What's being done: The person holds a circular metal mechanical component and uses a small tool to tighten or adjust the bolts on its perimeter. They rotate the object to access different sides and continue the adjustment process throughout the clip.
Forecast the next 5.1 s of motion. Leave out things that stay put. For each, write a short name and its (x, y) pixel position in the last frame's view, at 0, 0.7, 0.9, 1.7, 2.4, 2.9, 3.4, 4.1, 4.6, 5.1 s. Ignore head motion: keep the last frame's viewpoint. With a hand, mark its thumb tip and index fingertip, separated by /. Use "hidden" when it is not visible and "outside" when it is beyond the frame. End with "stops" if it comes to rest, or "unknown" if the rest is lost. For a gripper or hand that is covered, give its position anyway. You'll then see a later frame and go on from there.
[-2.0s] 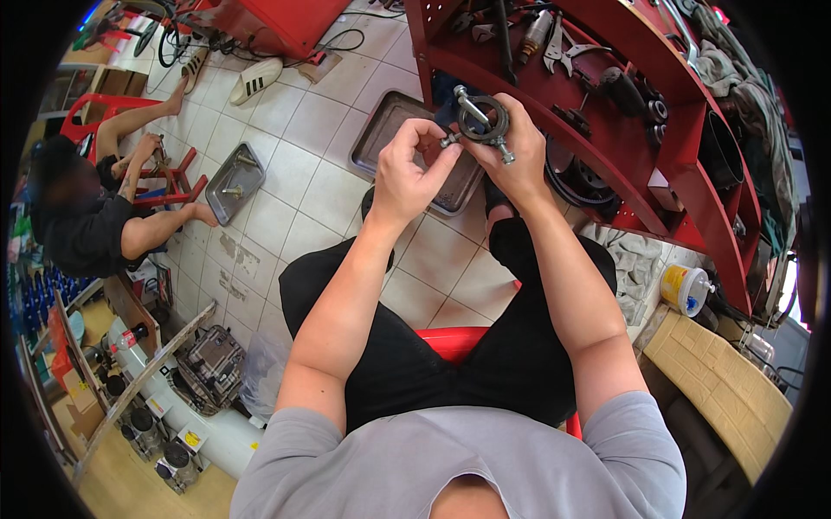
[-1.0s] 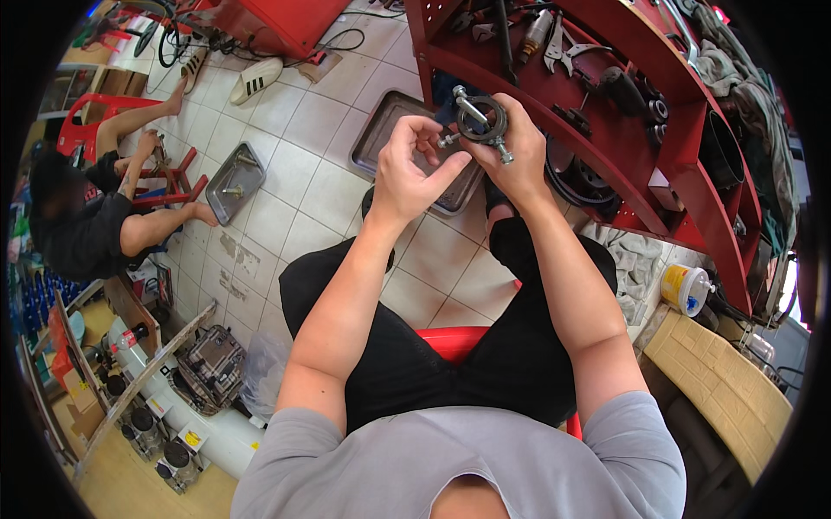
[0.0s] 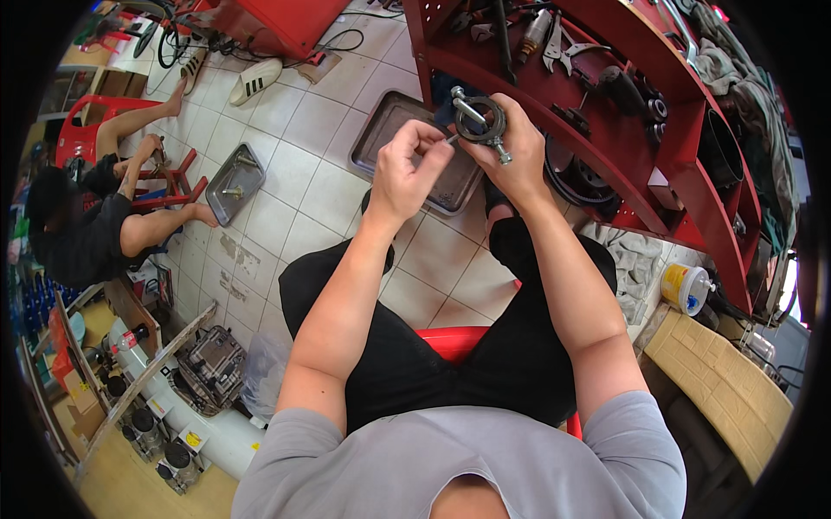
cylindrical metal puller with ring and bolts: (480, 122) (474, 124) (470, 125) (466, 140) (457, 136) (454, 136) (467, 126) (464, 128) stops
small silver bolt: (449, 140) (446, 142) (444, 147) (445, 144) (435, 138) (429, 135) (431, 128) stops
left hand: (450, 143)/(436, 144) (459, 159)/(443, 129) (453, 153)/(445, 129) (439, 139)/(442, 123) (426, 128)/(433, 123) (420, 128)/(428, 122) (435, 128)/(437, 126) (437, 133)/(433, 130) (429, 125)/(433, 145) (432, 125)/(432, 146)
right hand: (463, 138)/(487, 101) (466, 137)/(482, 101) (464, 140)/(478, 104) (450, 162)/(465, 136) (452, 141)/(456, 130) (451, 140)/(460, 109) (458, 131)/(466, 108) (457, 132)/(461, 111) stops

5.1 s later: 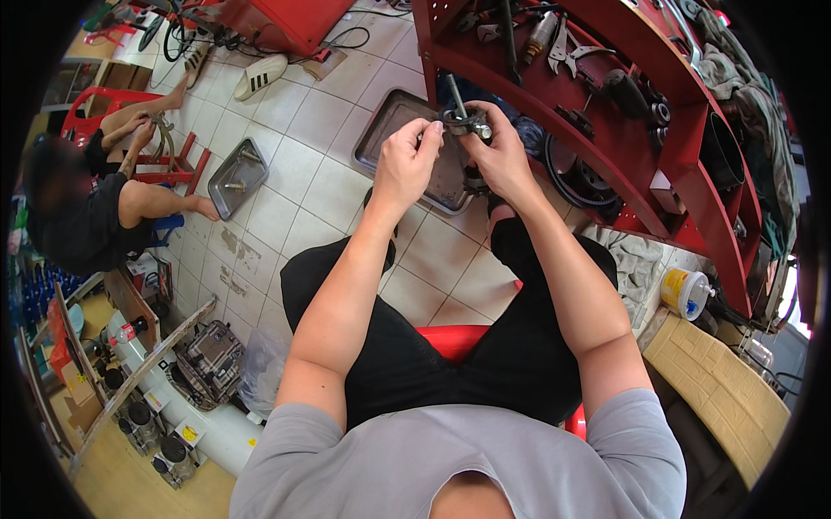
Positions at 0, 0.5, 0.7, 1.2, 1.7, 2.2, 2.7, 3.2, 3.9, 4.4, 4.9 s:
cylindrical metal puller with ring and bolts: (465, 130) (471, 127) (473, 128) (446, 149) (481, 143) (487, 143) (491, 143) (495, 140) (490, 144) (494, 149) (494, 152)
small silver bolt: (441, 127) (441, 128) (410, 128) (423, 135) (434, 142) (456, 136) (455, 133) (457, 129) (454, 133) (453, 146) (452, 141)
left hand: (438, 123)/(436, 144) (435, 123)/(438, 144) (403, 113)/(420, 132) (416, 141)/(442, 131) (429, 135)/(446, 135) (453, 135)/(448, 130) (458, 141)/(445, 129) (455, 150)/(441, 132) (442, 125)/(442, 145) (446, 132)/(440, 147) (440, 124)/(436, 146)
right hand: (459, 134)/(464, 112) (464, 132)/(469, 110) (465, 133)/(469, 110) (444, 157)/(446, 128) (472, 129)/(468, 119) (469, 121)/(468, 124) (472, 125)/(472, 126) (475, 123)/(474, 123) (471, 127)/(468, 126) (476, 125)/(470, 130) (479, 130)/(471, 121)

